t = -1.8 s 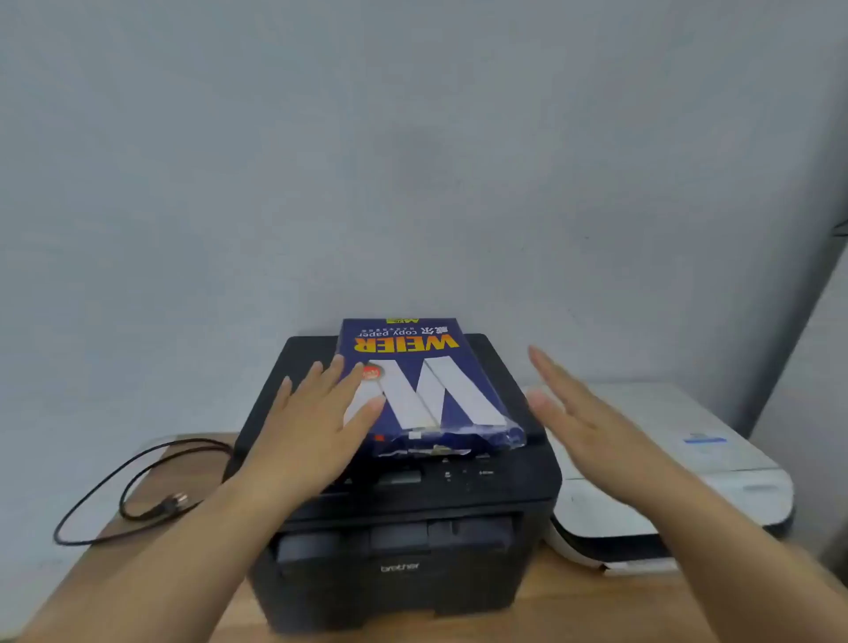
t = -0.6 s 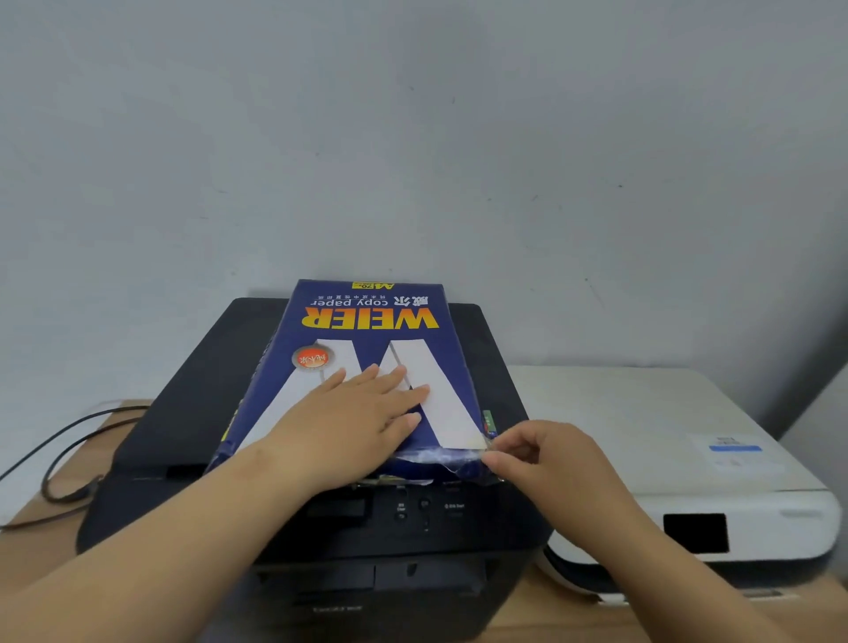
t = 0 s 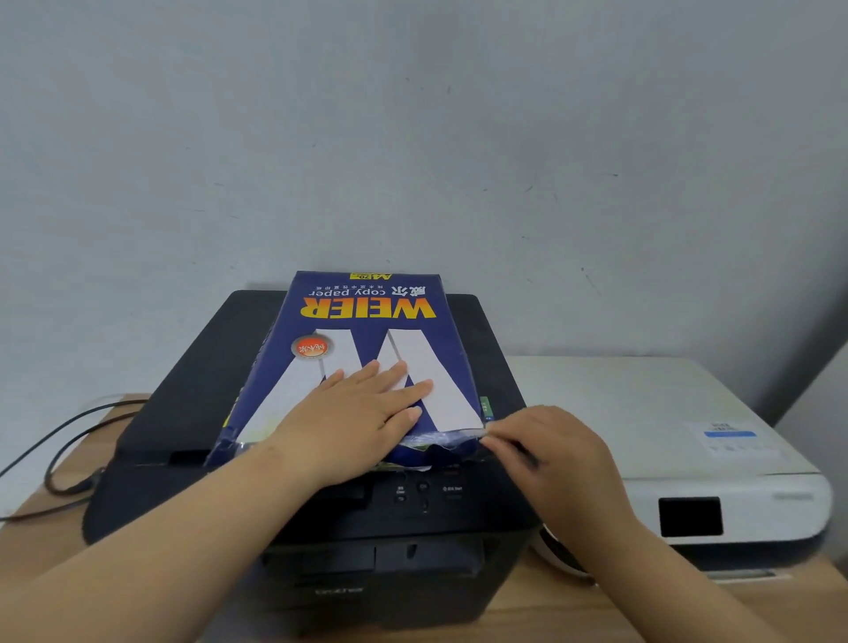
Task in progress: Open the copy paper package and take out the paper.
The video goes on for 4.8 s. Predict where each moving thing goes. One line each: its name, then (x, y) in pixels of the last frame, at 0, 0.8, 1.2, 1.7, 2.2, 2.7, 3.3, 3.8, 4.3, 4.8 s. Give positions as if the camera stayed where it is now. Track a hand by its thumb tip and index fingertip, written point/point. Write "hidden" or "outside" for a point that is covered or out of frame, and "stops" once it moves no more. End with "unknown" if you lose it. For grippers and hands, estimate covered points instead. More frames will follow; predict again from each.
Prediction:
blue WEIER copy paper package: (364, 361) (368, 361) (375, 363) (363, 359) (354, 362) (351, 362) (347, 361) (346, 362) (351, 362) (356, 357)
left hand: (417, 402)/(435, 369) (416, 403)/(434, 370) (398, 347)/(408, 327) (309, 398)/(335, 371) (327, 413)/(349, 373) (332, 413)/(351, 376) (330, 411)/(347, 379) (331, 419)/(349, 377) (332, 416)/(347, 375) (268, 371)/(292, 344)
right hand: (484, 434)/(484, 438) (482, 484)/(472, 471) (510, 471)/(491, 439) (373, 408)/(384, 413) (369, 422)/(371, 423) (376, 422)/(385, 416) (391, 414)/(406, 417) (355, 436)/(369, 430) (366, 525)/(362, 497) (281, 388)/(273, 378)

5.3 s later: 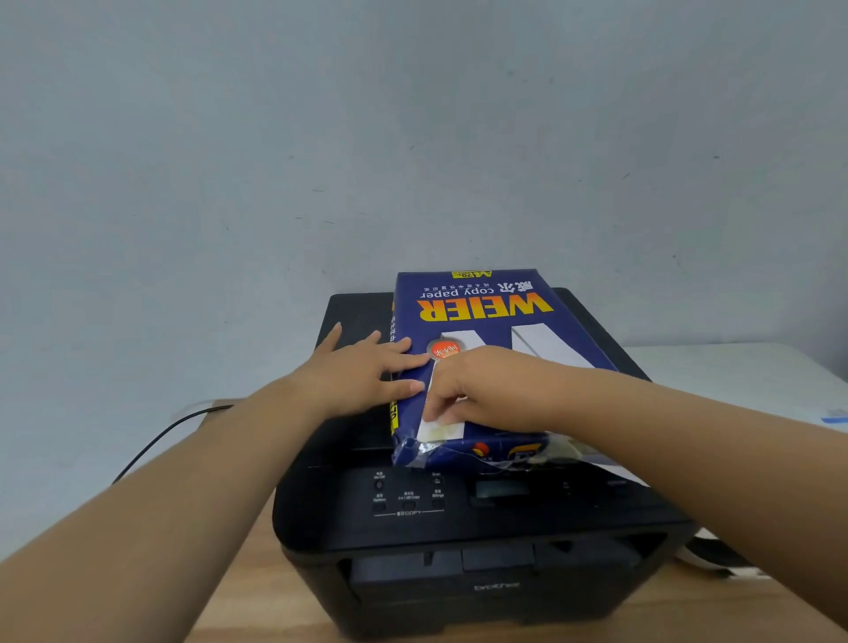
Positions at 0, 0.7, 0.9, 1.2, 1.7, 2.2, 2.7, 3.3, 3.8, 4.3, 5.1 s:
blue WEIER copy paper package: (496, 353) (498, 356) (496, 356) (497, 357) (481, 355) (470, 348) (463, 337) (467, 331) (466, 331) (466, 331) (381, 344)
stack of white paper sheets: hidden hidden hidden hidden hidden (630, 491) (630, 491) (597, 473) (605, 474) (603, 466) outside
left hand: (422, 379)/(433, 350) (422, 383)/(431, 349) (423, 384)/(432, 348) (421, 382)/(432, 349) (493, 492)/(489, 445) (421, 494)/(476, 424) (466, 409)/(476, 397) (445, 448)/(491, 432) (494, 429)/(507, 416) (443, 451)/(479, 428) (429, 424)/(401, 475)
right hand: (434, 407)/(415, 410) (462, 409)/(444, 409) (464, 456)/(433, 450) (453, 580)/(447, 594) (603, 457)/(600, 432) (639, 430)/(608, 428) (592, 446)/(587, 432) (604, 452)/(598, 437) (581, 410)/(574, 409) (590, 423)/(596, 429) (717, 487)/(709, 489)

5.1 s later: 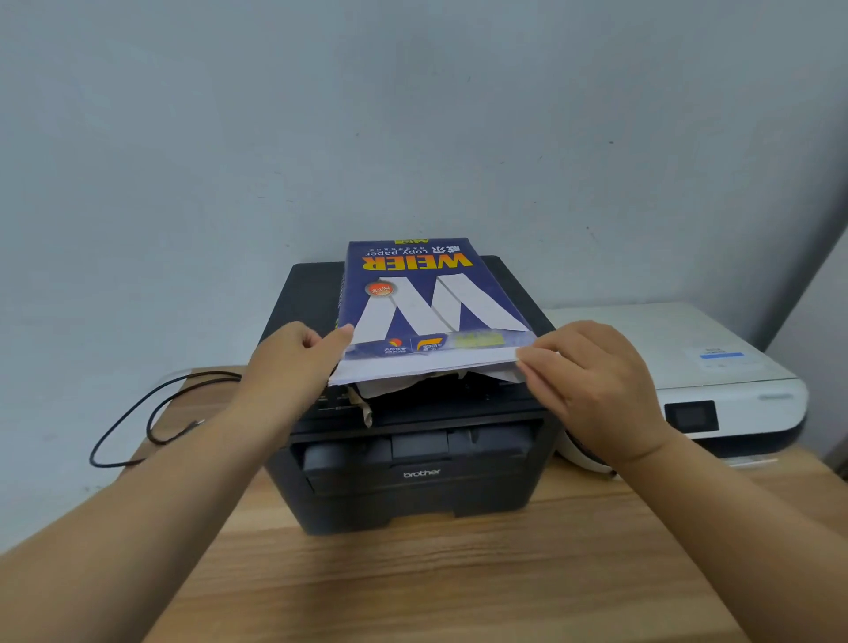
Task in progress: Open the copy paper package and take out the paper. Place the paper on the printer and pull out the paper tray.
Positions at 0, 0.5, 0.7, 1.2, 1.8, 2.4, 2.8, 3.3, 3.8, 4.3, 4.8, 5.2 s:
stack of white paper sheets: (427, 361) (494, 418) (536, 445) (610, 587) (737, 357) (738, 245) (760, 206) (689, 272) (673, 278) (653, 343) stops
left hand: (345, 321)/(327, 358) (383, 398)/(401, 398) (392, 428)/(411, 431) (458, 522)/(420, 561) (492, 414)/(515, 390) (625, 277)/(628, 272) (667, 254)/(664, 243) (636, 311)/(639, 299) (632, 316)/(632, 306) (617, 351)/(597, 351) (611, 354)/(580, 339) (666, 404)/(637, 412)
right hand: (526, 343)/(531, 353) (583, 431)/(597, 435) (656, 347)/(630, 381) (625, 438)/(598, 449) (732, 340)/(703, 318) (771, 241)/(768, 240) (792, 246)/(781, 239) (715, 296)/(708, 290) (709, 310)/(702, 308) (689, 349)/(696, 347) (697, 347)/(700, 330) (763, 415)/(760, 390)

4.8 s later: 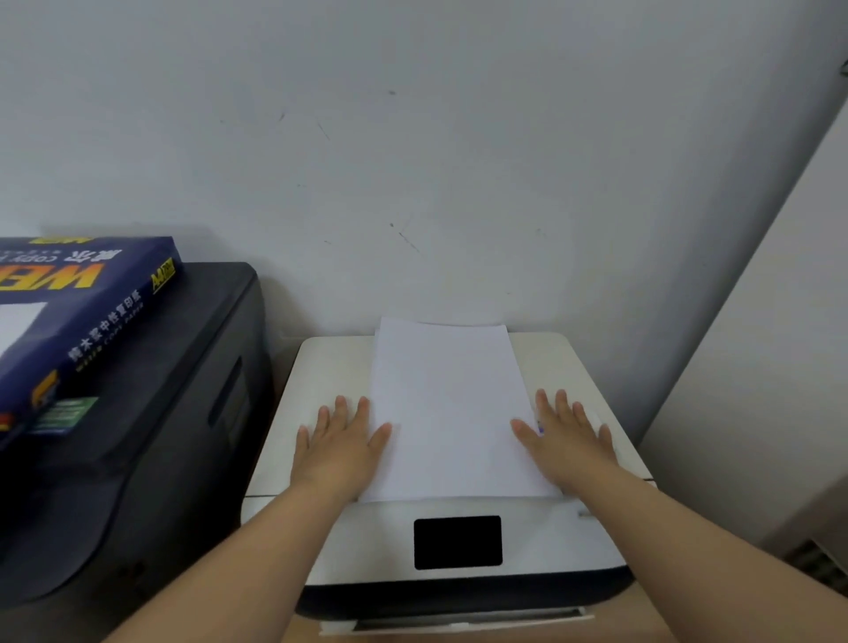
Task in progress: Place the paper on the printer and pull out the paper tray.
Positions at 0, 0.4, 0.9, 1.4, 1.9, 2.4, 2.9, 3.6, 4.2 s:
white printer paper tray: (457, 622) (457, 622) (457, 622) (457, 611) (455, 621) (453, 612) (454, 604) outside outside
left hand: (380, 421)/(359, 390) (365, 545)/(363, 533) outside outside outside outside (331, 625)/(286, 597) outside/(283, 620) outside
right hand: (517, 414)/(541, 384) (555, 560)/(569, 507) outside/(528, 591) outside/(509, 607) outside/(509, 624) (548, 627)/(548, 626) (574, 598)/(611, 588) outside/(632, 626) outside

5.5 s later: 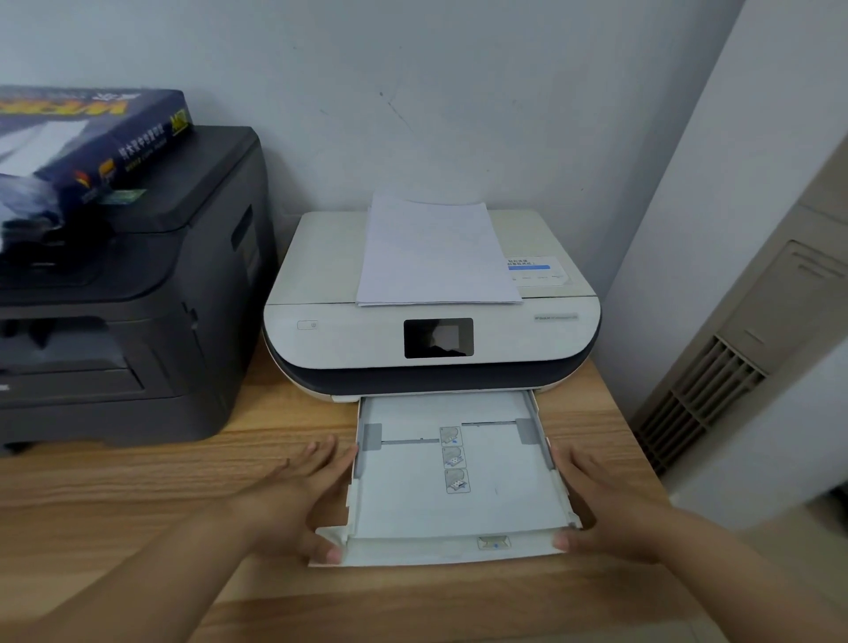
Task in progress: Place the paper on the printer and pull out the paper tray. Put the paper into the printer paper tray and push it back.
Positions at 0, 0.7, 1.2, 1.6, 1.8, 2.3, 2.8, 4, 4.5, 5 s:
white printer paper tray: (453, 477) (453, 482) (453, 483) (454, 494) (456, 499) (457, 501) (460, 502) (456, 502) (455, 463) (455, 463)
left hand: (344, 552)/(358, 436) (345, 565)/(353, 438) (350, 452)/(360, 427) (335, 441)/(364, 441) (336, 436)/(370, 450) (324, 436)/(366, 462) (324, 435)/(367, 462) (330, 446)/(368, 465) (360, 308)/(347, 283) (371, 279)/(366, 272)
right hand: (546, 536)/(556, 436) (541, 492)/(544, 433) (547, 476)/(543, 436) (558, 466)/(545, 450) (562, 464)/(546, 456) (565, 458)/(551, 455) (566, 458)/(546, 453) (566, 468)/(545, 458) (496, 308)/(503, 260) (498, 291)/(495, 274)

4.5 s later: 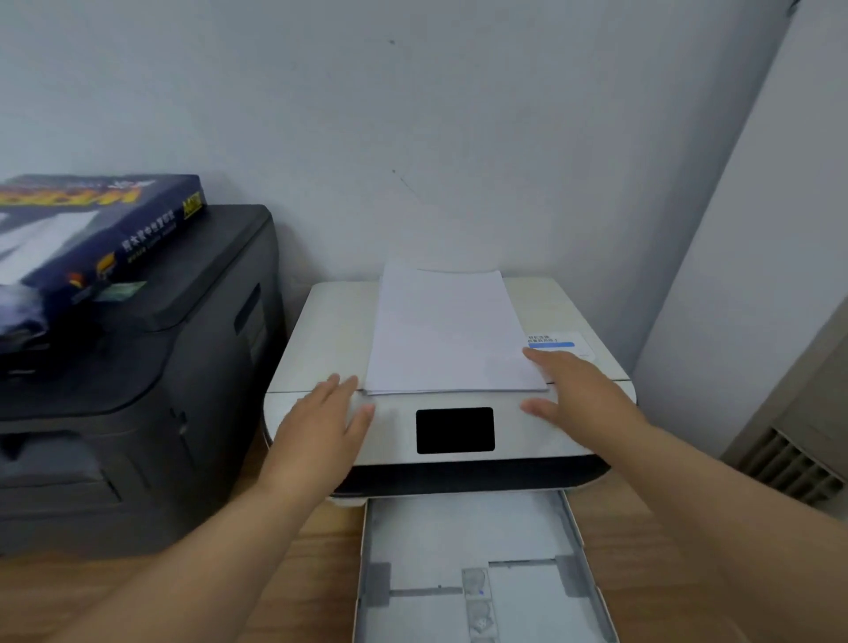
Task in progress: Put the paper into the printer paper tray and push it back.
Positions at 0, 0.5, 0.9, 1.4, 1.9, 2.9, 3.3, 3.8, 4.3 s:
stack of white paper sheets: (450, 330) (448, 327) (450, 328) (443, 379) (448, 394) outside outside outside outside
left hand: (368, 400)/(355, 368) (380, 365)/(376, 353) (349, 351)/(369, 395) (382, 418)/(390, 406) (382, 417)/(383, 406) outside outside outside outside
right hand: (519, 397)/(524, 341) (520, 375)/(515, 353) (545, 377)/(524, 362) (585, 380)/(556, 407) (537, 414)/(524, 413) outside outside outside outside

